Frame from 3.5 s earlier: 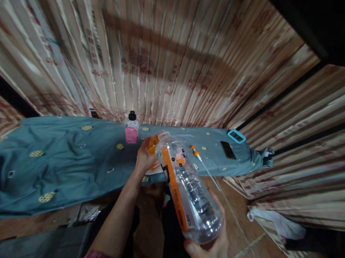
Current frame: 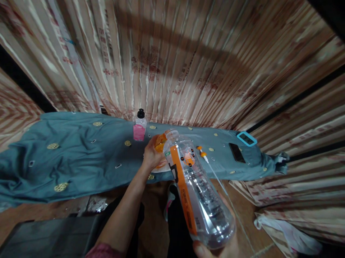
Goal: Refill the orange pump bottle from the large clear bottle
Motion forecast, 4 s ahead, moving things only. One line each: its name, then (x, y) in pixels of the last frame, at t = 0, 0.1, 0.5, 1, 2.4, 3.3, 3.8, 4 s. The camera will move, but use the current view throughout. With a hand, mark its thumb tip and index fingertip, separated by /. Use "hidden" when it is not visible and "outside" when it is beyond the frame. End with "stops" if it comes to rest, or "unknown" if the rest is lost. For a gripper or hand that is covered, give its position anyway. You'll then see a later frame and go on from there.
right hand: (200, 232)/(216, 196) (199, 233)/(216, 196) (198, 234)/(216, 192) (191, 239)/(219, 194) (187, 225)/(213, 196) (188, 225)/(213, 196) (188, 230)/(216, 198) (195, 221)/(214, 197)

